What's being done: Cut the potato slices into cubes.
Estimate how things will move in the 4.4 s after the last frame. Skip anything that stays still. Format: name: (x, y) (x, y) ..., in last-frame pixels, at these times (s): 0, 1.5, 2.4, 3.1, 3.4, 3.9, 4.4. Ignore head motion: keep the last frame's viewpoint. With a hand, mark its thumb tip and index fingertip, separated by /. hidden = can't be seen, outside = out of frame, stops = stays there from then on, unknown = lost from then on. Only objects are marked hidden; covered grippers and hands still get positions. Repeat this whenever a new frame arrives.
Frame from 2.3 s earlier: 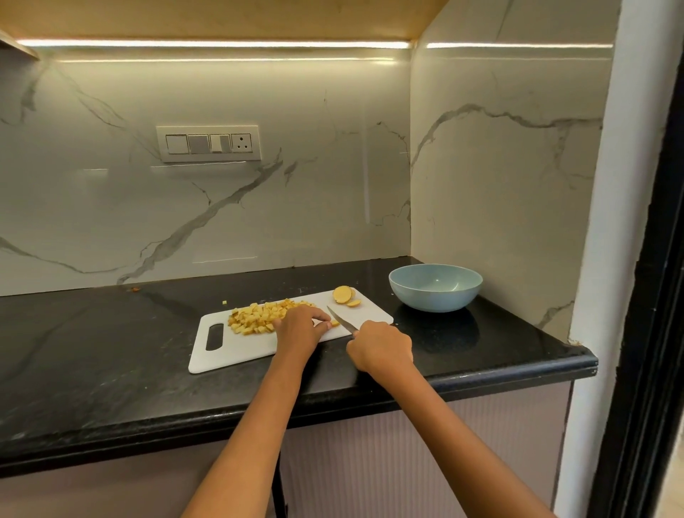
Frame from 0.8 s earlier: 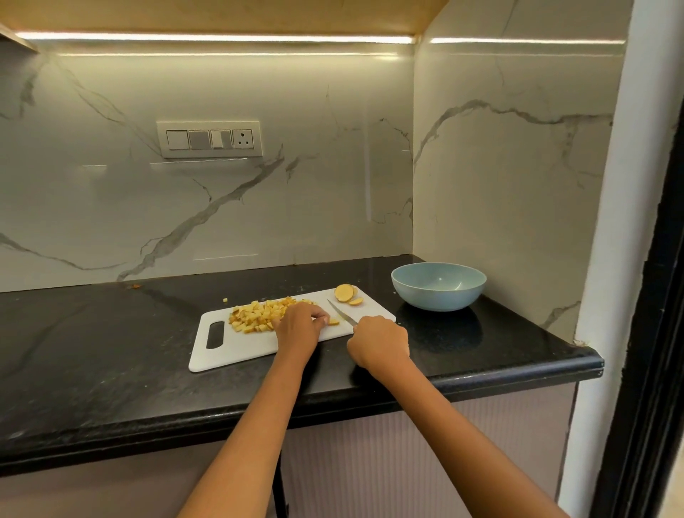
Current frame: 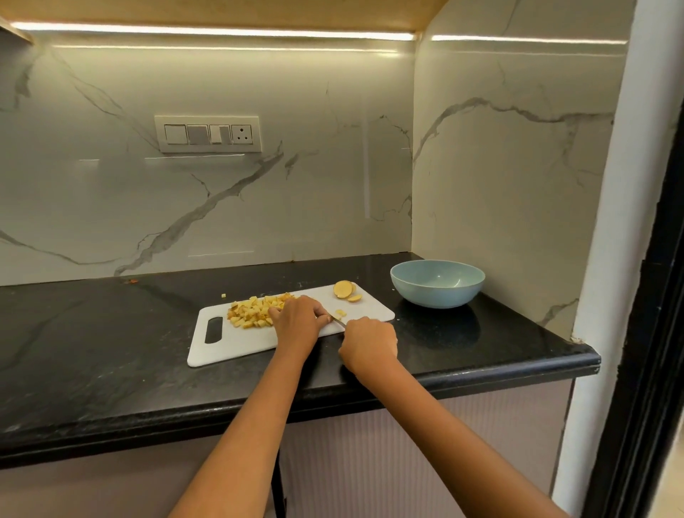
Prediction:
kitchen knife: (339, 323) (368, 232) (368, 232) (348, 308) (345, 313) (342, 314) (351, 310)
small potato slice: (354, 298) (354, 298) (347, 298) (335, 311) stops
left hand: (324, 310)/(326, 315) (308, 292)/(310, 291) (351, 296)/(352, 289) (333, 308)/(331, 307) (331, 310)/(330, 308) (331, 310)/(330, 309) (331, 309)/(327, 303)
right hand: (348, 331)/(354, 328) (371, 248)/(366, 267) (370, 246)/(363, 266) (361, 318)/(363, 319) (357, 323)/(361, 325) (347, 319)/(353, 320) (360, 321)/(364, 322)

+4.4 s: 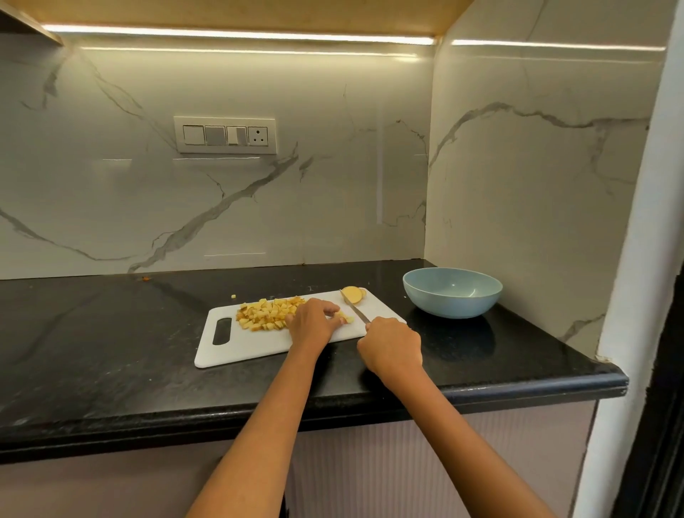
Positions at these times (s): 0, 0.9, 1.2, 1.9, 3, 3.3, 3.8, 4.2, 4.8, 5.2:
kitchen knife: (361, 315) (350, 321) (345, 319) (354, 319) (366, 280) (368, 280) (372, 314) (364, 321) (370, 315) (358, 325)
left hand: (340, 314)/(337, 307) (333, 314)/(337, 318) (334, 315)/(337, 318) (334, 313)/(338, 311) (353, 313)/(360, 308) (356, 316)/(351, 312) (343, 316)/(337, 305) (340, 318)/(336, 304) (340, 316)/(337, 306) (341, 317)/(338, 310)
right hand: (370, 327)/(374, 328) (357, 330)/(363, 332) (351, 329)/(357, 327) (363, 324)/(370, 330) (375, 292)/(371, 307) (379, 293)/(376, 309) (380, 324)/(387, 323) (376, 331)/(382, 329) (376, 326)/(381, 324) (365, 336)/(370, 331)

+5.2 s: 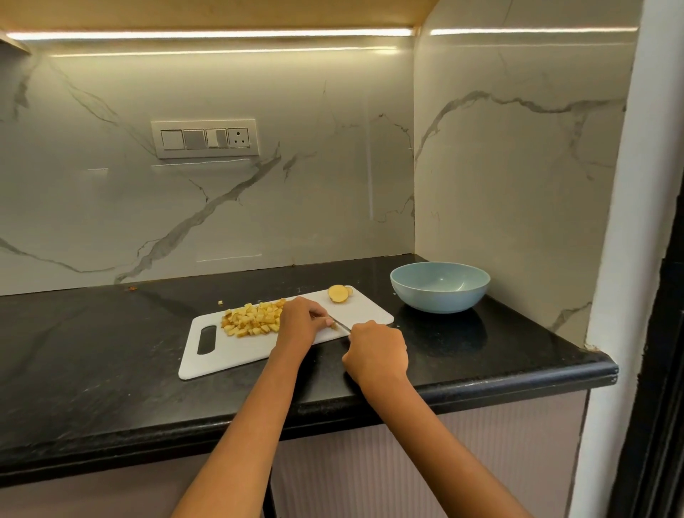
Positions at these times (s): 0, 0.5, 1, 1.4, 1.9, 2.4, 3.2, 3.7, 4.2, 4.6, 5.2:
kitchen knife: (343, 326) (352, 312) (349, 322) (345, 322) (345, 322) (343, 322) (343, 316) (339, 321) (335, 323) (337, 324) (342, 326)
right hand: (351, 337)/(357, 331) (356, 324)/(363, 323) (357, 337)/(364, 329) (351, 339)/(359, 335) (352, 330)/(362, 331) (349, 330)/(358, 332) (356, 328)/(361, 330) (349, 331)/(358, 336) (339, 332)/(348, 325) (343, 333)/(350, 328) (348, 334)/(357, 331)

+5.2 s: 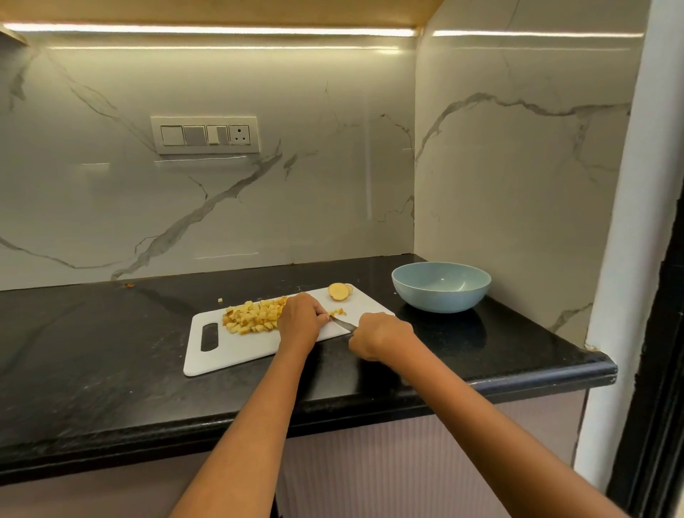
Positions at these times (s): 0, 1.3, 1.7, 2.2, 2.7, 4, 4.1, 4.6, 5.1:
kitchen knife: (345, 325) (351, 253) (354, 244) (354, 249) (355, 250) (353, 255) (353, 255) (345, 305) (344, 316)
left hand: (324, 312)/(324, 314) (335, 308)/(337, 304) (334, 310)/(336, 308) (334, 304)/(333, 303) (330, 299)/(329, 300) (329, 298)/(326, 300) (324, 300)/(324, 298) stops
right hand: (351, 333)/(360, 330) (359, 265)/(358, 287) (362, 256)/(362, 277) (362, 261)/(363, 281) (362, 261)/(363, 280) (362, 264)/(362, 286) (361, 264)/(362, 286) (357, 317)/(359, 320) (351, 320)/(356, 322)

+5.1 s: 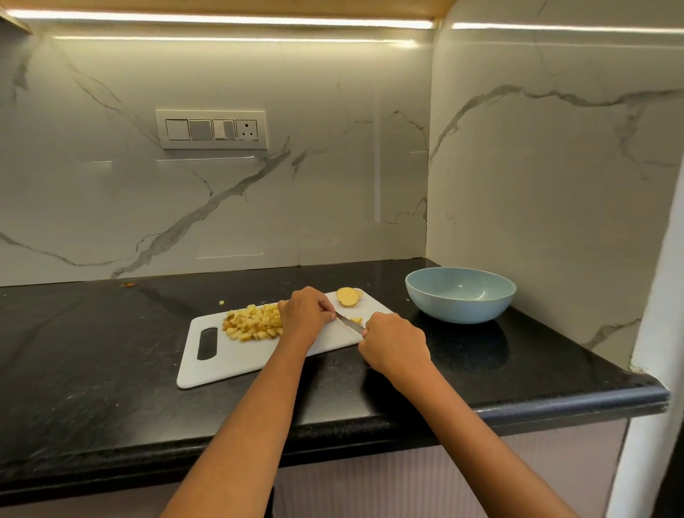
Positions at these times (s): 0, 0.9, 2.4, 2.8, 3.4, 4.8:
kitchen knife: (354, 325) (357, 295) (353, 242) (350, 240) (367, 234) (362, 321)
round potato slice: (347, 296) (347, 296) (349, 295) (349, 295) (336, 282) (345, 324)
left hand: (333, 309)/(333, 309) (320, 299)/(326, 303) (361, 291)/(344, 275) (359, 300)/(347, 278) (353, 286)/(337, 269) (352, 326)/(347, 325)
right hand: (363, 329)/(367, 331) (371, 309)/(372, 306) (365, 251)/(365, 238) (363, 250)/(362, 236) (376, 246)/(374, 260) (375, 330)/(378, 325)

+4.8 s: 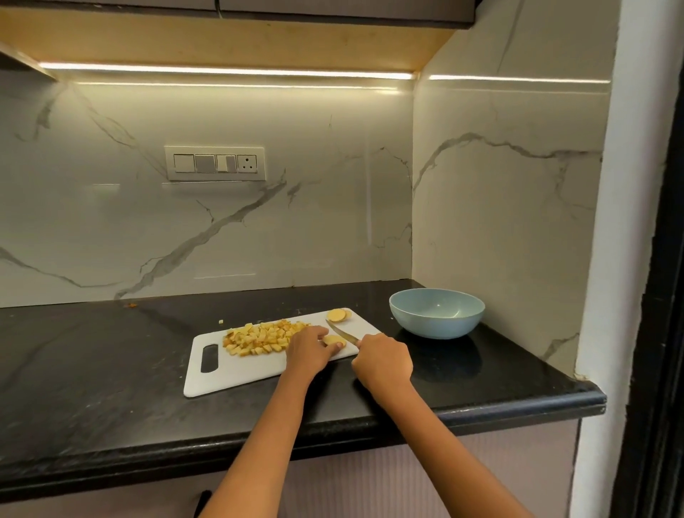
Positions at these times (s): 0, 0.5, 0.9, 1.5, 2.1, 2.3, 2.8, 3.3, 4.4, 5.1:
left hand: (340, 342)/(335, 341) (339, 344)/(335, 346) (339, 343)/(333, 341) (333, 341)/(322, 332) (334, 340)/(325, 332) (333, 340)/(325, 335) (332, 341)/(326, 335) (331, 340)/(324, 332) (326, 338)/(322, 333) (321, 340)/(322, 333)
right hand: (359, 345)/(363, 341) (352, 345)/(355, 342) (362, 354)/(364, 347) (363, 350)/(362, 345) (357, 350)/(361, 346) (353, 349)/(357, 346) (352, 352)/(356, 349) (354, 349)/(357, 344) (351, 354)/(354, 353) (348, 354)/(355, 355)

